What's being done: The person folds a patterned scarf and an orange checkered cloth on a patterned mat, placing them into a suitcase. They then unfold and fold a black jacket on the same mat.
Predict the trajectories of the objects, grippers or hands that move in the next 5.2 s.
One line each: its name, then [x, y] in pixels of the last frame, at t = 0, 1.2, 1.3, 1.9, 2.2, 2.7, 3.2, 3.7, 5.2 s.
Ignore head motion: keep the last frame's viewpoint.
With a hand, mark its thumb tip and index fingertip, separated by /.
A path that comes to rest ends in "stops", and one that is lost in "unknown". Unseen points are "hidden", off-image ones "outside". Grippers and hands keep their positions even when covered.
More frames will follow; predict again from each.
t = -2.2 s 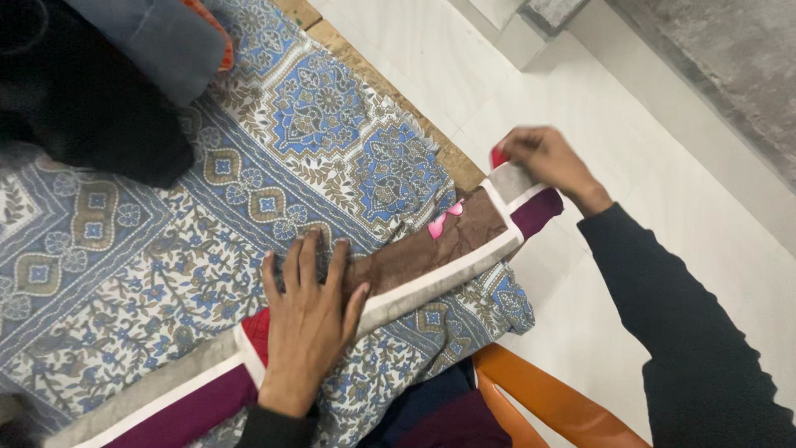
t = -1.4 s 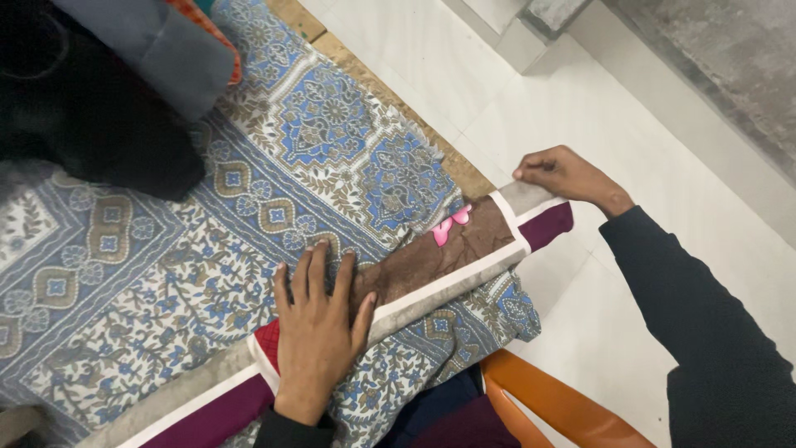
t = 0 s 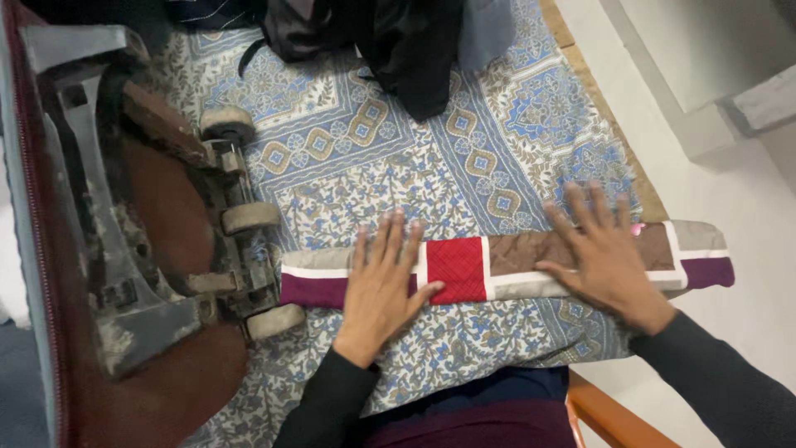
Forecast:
red, purple and brown patterned scarf: [498, 268] [505, 254] [507, 156] [518, 213] [516, 220] [520, 225] [464, 221] [466, 219] [476, 222]
left hand: [444, 281]/[417, 218] [302, 268]/[306, 236] [274, 217]/[273, 191] [345, 250]/[345, 193] [545, 263]/[536, 205] [655, 278]/[640, 208] [616, 296]/[622, 257] [579, 267]/[559, 226] [554, 231]/[565, 199]
right hand: [542, 263]/[551, 200] [750, 197]/[760, 205] outside [742, 241]/[752, 214] [749, 239]/[662, 232] [753, 221]/[769, 197] [569, 248]/[562, 199] [593, 260]/[590, 188] [630, 223]/[652, 193]

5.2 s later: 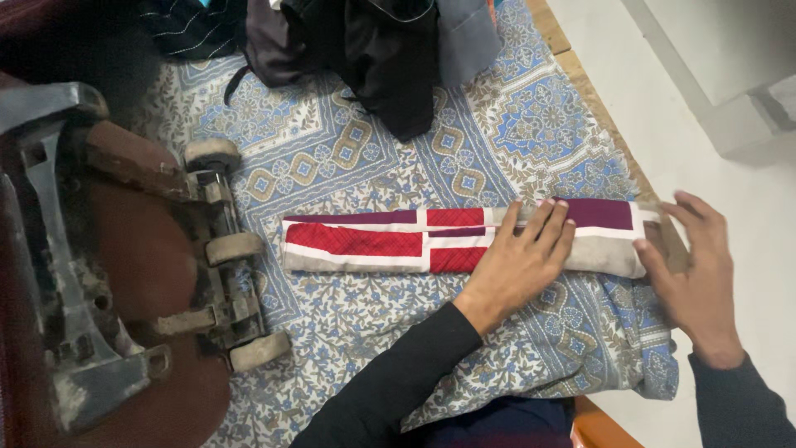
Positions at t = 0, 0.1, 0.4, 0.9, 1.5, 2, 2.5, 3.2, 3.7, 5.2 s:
red, purple and brown patterned scarf: [470, 240] [472, 242] [467, 241] [465, 239] [411, 238] [400, 238] [410, 236] [489, 238] [412, 247] [431, 235]
left hand: [552, 253]/[564, 218] [553, 254]/[567, 216] [587, 284]/[589, 219] [587, 295]/[565, 226] [466, 305]/[457, 285] [463, 276]/[452, 226] [446, 280]/[424, 227] [532, 297]/[500, 233] [454, 318]/[442, 323] [423, 263]/[403, 227]
right hand: [638, 244]/[664, 211] [644, 244]/[668, 218] [651, 239]/[669, 216] [641, 230]/[667, 179] [506, 244]/[522, 182] [479, 281]/[485, 209] [519, 219]/[542, 194] [553, 211]/[561, 161] [418, 243]/[418, 190] [456, 254]/[474, 200]

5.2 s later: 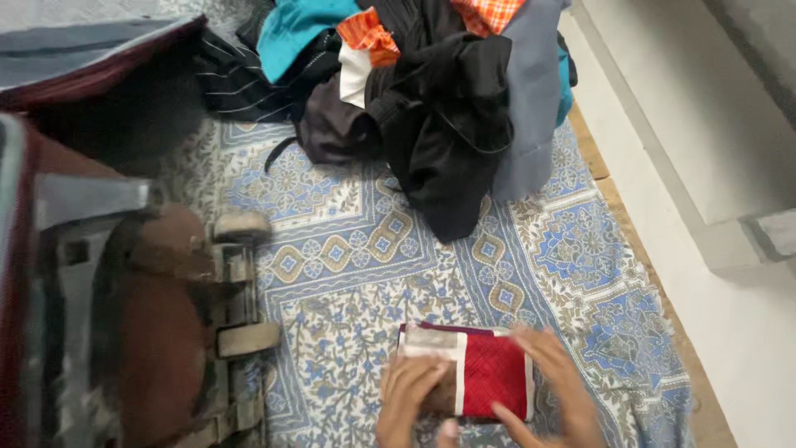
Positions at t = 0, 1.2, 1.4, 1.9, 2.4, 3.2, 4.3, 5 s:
red, purple and brown patterned scarf: [466, 372] [468, 362] [465, 383] [467, 423] [465, 425] outside [8, 260] [47, 231]
left hand: [453, 403]/[434, 356] [458, 364]/[447, 315] [451, 383]/[416, 315] [441, 433]/[411, 356] outside/[385, 379] outside outside [76, 270]/[53, 218]
right hand: [494, 402]/[517, 343] [501, 355]/[521, 304] [499, 373]/[527, 339] [527, 433]/[536, 388] [512, 423]/[519, 362] outside [114, 277]/[82, 217] [148, 288]/[130, 208]

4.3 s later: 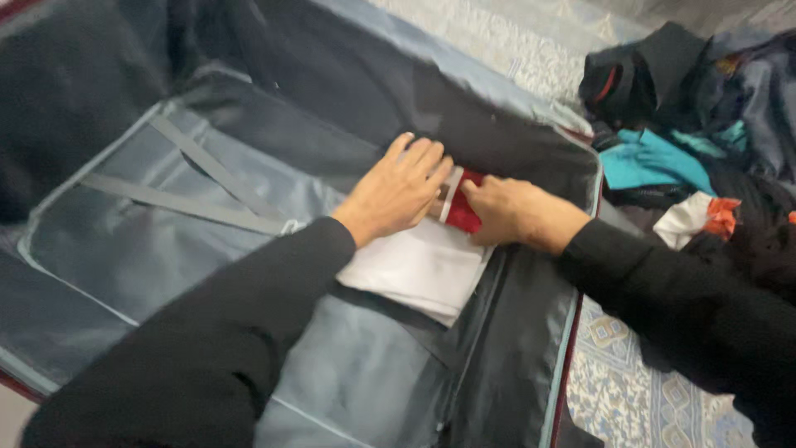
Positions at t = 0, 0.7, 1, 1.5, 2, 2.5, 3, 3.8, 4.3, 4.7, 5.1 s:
red, purple and brown patterned scarf: [451, 199] [440, 186] [443, 197] [495, 235] stops
orange checkered cloth: outside outside outside outside outside [789, 253] outside outside [752, 447] outside outside
left hand: [428, 197]/[436, 160] [421, 213]/[427, 175] [429, 225]/[424, 183] [553, 187]/[576, 106] [704, 253]/[732, 198] [734, 271]/[760, 240] [769, 254]/[762, 222] [736, 258]/[734, 251] [578, 431]/[611, 417] outside [602, 411]/[604, 375]
right hand: [477, 242]/[477, 196] [479, 258]/[472, 200] [465, 239]/[468, 212] [620, 217]/[613, 175] [746, 257]/[772, 218] [717, 263]/[760, 247] outside outside outside outside outside

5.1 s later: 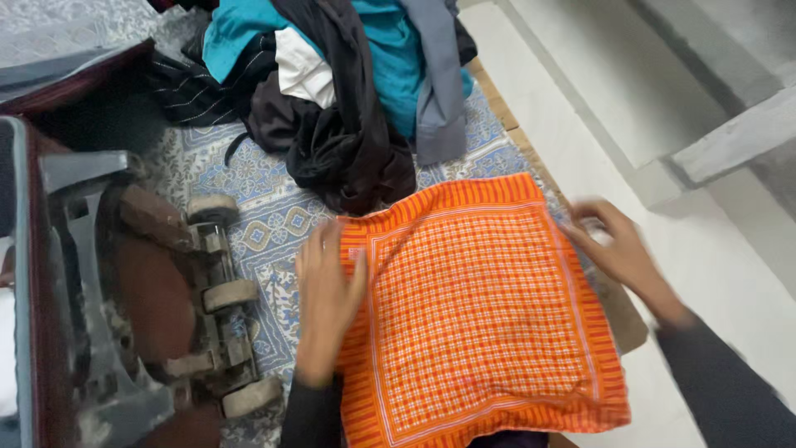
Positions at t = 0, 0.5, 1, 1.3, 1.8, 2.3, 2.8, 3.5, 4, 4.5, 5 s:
orange checkered cloth: [475, 311] [475, 310] [474, 305] [462, 299] [461, 300] [464, 322] [467, 323] [472, 318] [451, 283] [456, 281] [457, 290]
left hand: [361, 253]/[339, 223] [345, 219]/[342, 188] [352, 215]/[350, 210] [306, 194]/[305, 190] [301, 198]/[301, 191] [316, 266]/[314, 257] [343, 279]/[327, 243] [344, 250]/[336, 243] [309, 203]/[305, 200] [343, 224]/[321, 195] [323, 260]/[324, 246]
right hand: [565, 229]/[570, 212] [518, 187]/[524, 174] [528, 173]/[538, 171] [514, 158]/[539, 158] [520, 149]/[520, 145] [561, 236]/[562, 225] [556, 208]/[560, 187] [542, 176]/[547, 180] [523, 149]/[529, 153] [535, 158]/[544, 146] [537, 221]/[534, 210]

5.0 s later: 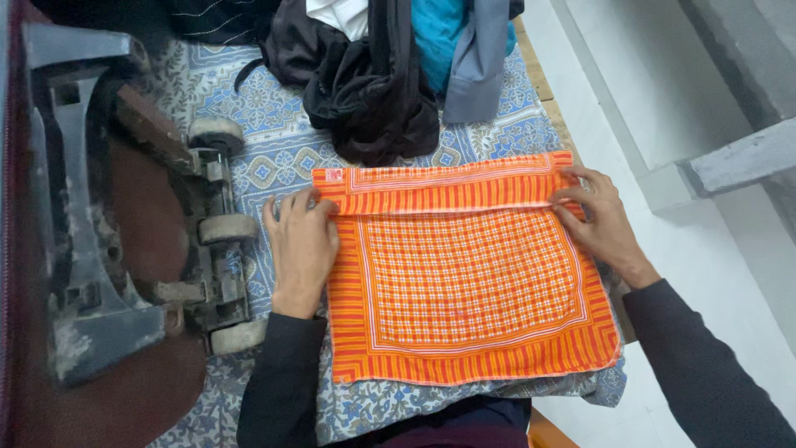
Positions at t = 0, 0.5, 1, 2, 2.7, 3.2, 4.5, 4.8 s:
orange checkered cloth: [463, 271] [467, 274] [469, 281] [467, 297] [475, 290] [473, 298] [463, 287] [460, 295]
left hand: [329, 219]/[331, 205] [336, 175]/[339, 150] [331, 211]/[325, 207] [384, 248]/[365, 198] [360, 241]/[354, 236] [355, 273]/[355, 264] [448, 252]/[444, 209] [460, 271]/[453, 220]
right hand: [555, 214]/[555, 202] [553, 167]/[555, 144] [583, 189]/[587, 179] [578, 205]/[585, 200] [594, 222]/[589, 211] [597, 265]/[593, 253] [494, 256]/[503, 206] [522, 255]/[548, 202]

